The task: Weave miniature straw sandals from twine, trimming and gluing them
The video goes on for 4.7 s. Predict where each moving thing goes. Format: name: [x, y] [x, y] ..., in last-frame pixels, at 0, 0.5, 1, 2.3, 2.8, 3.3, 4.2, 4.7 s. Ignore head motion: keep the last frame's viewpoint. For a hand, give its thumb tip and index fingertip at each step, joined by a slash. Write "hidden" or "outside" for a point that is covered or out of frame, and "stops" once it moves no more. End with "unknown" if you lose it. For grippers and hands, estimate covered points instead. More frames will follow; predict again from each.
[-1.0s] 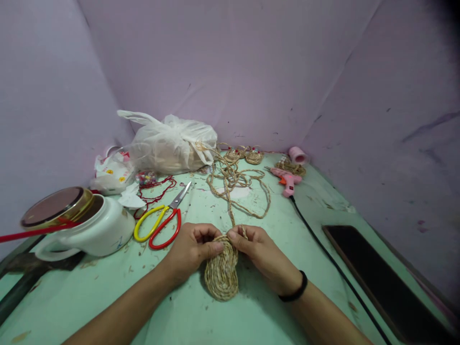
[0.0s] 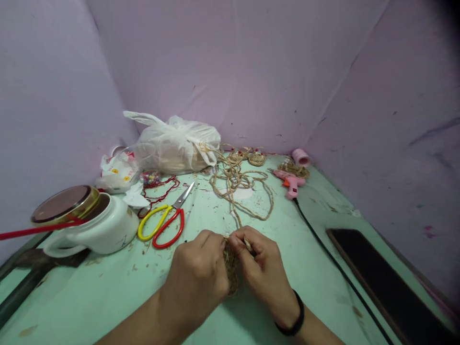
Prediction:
woven straw sandal sole: [232, 267] [225, 264] [219, 266] [219, 263] [216, 232] [211, 221] [209, 218] [209, 222]
left hand: [220, 244]/[226, 253] [214, 237]/[216, 243] [214, 226]/[211, 218] [226, 249]/[222, 245] [206, 248]/[222, 250] [209, 249]/[214, 257] [220, 235]/[210, 247] [224, 244]/[213, 256]
right hand: [233, 238]/[228, 251] [233, 231]/[232, 246] [228, 230]/[230, 245] [228, 243]/[226, 240] [237, 247]/[228, 247] [238, 241]/[236, 245] [227, 241]/[225, 249] [231, 243]/[225, 257]

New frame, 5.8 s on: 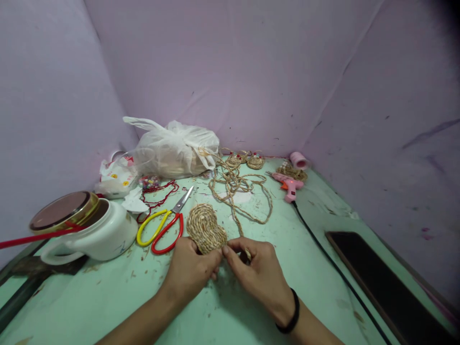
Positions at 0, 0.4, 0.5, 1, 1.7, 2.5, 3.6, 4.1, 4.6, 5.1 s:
woven straw sandal sole: [206, 229] [209, 231] [209, 231] [198, 220] [214, 232] [228, 245] [225, 255] [225, 265] [222, 247] [221, 244]
left hand: [222, 251]/[217, 267] [221, 255]/[219, 269] [223, 255]/[220, 269] [217, 240]/[210, 252] [222, 235]/[220, 256] [165, 323]/[152, 329] [217, 243]/[215, 246] [220, 249]/[219, 250] [213, 239]/[213, 240] [211, 238]/[207, 239]
right hand: [228, 249]/[224, 262] [230, 249]/[226, 261] [232, 252]/[226, 259] [248, 240]/[246, 251] [237, 248]/[220, 238] [239, 234]/[236, 228] [229, 241]/[229, 236] [228, 250]/[227, 246] [263, 213]/[254, 213] [248, 253]/[248, 264]

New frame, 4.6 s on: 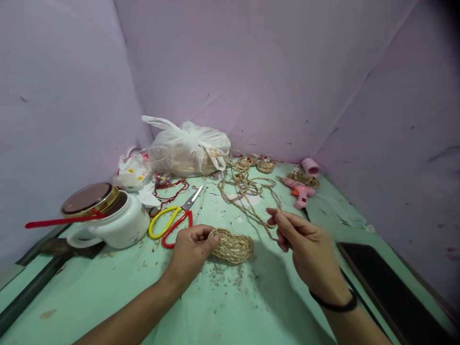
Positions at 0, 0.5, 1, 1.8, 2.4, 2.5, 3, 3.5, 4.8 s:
woven straw sandal sole: [231, 246] [230, 243] [230, 243] [221, 266] [223, 267] [223, 266] [221, 269] [215, 271] [224, 257]
left hand: [223, 238]/[222, 238] [221, 236]/[216, 237] [220, 235]/[217, 239] [227, 235]/[226, 243] [226, 234]/[227, 239] [226, 234]/[226, 239] [224, 234]/[222, 241] [222, 236]/[221, 244] [219, 225]/[218, 231]
right hand: [275, 215]/[265, 215] [259, 254]/[258, 265] [259, 224]/[256, 225] [248, 232]/[251, 235] [250, 230]/[253, 235] [250, 230]/[253, 234] [249, 231]/[251, 235] [248, 231]/[250, 236] [252, 228]/[260, 239]

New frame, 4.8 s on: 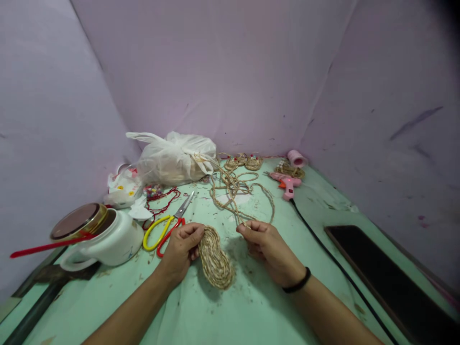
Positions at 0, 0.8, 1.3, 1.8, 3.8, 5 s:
woven straw sandal sole: [215, 259] [217, 261] [220, 263] [226, 264] [225, 261] [218, 257]
left hand: [207, 229]/[208, 235] [209, 230]/[211, 237] [212, 234]/[213, 239] [219, 242]/[215, 245] [225, 249]/[224, 251] [222, 251]/[222, 256]
right hand: [236, 227]/[247, 236] [225, 241]/[229, 251] [222, 250]/[231, 257] [235, 231]/[237, 238] [231, 250]/[230, 255] [229, 250]/[229, 261]

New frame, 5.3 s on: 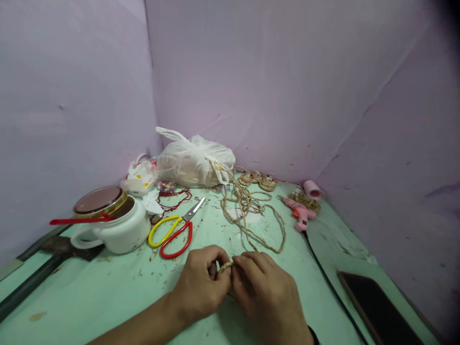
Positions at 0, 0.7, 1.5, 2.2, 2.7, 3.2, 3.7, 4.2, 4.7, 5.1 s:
woven straw sandal sole: [226, 273] [237, 284] [243, 276] [254, 264] [254, 262] [252, 264] [252, 265] [250, 266] [255, 264] [254, 264]
red and yellow handled scissors: [179, 224] [179, 224] [179, 224] [183, 214] [180, 218] [183, 226] [184, 253] [194, 264] [183, 259] [183, 250]
left hand: [227, 268]/[228, 274] [229, 267]/[230, 273] [206, 237]/[210, 229] [182, 227]/[183, 208] [171, 237]/[184, 211] [181, 243]/[191, 211] [199, 239]/[198, 231] [213, 245]/[208, 246] [185, 226]/[196, 266] [204, 236]/[205, 247]
right hand: [240, 267]/[232, 265] [243, 268]/[235, 258] [249, 260]/[246, 264] [257, 248]/[257, 252] [259, 247]/[258, 252] [258, 250]/[256, 255] [257, 251]/[254, 255] [256, 251]/[254, 256] [258, 250]/[254, 251] [259, 250]/[254, 250]

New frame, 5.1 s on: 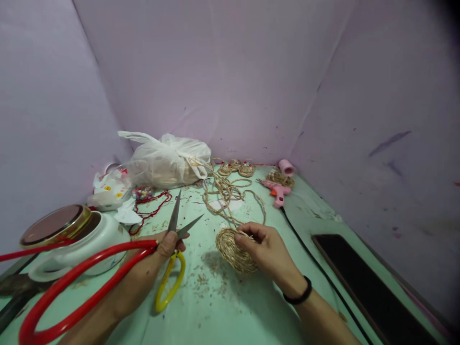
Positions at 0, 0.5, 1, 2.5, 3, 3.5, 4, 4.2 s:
woven straw sandal sole: [236, 250] [234, 252] [231, 253] [223, 251] [231, 252] [221, 260] [207, 245] [211, 247]
red and yellow handled scissors: [155, 256] [179, 282] [192, 292] [200, 287] [165, 235] [155, 236] stops
left hand: [178, 236]/[184, 246] [193, 268]/[204, 262] [200, 275]/[209, 267] [206, 276]/[216, 263] [159, 231]/[166, 216] [212, 239]/[214, 243] [196, 234]/[195, 237] [200, 237]/[200, 240]
right hand: [239, 236]/[235, 237] [234, 239]/[231, 240] [229, 243]/[229, 243] [225, 244]/[223, 245] [227, 234]/[231, 241] [219, 247]/[222, 240] [238, 233]/[231, 230] [231, 240]/[221, 238]

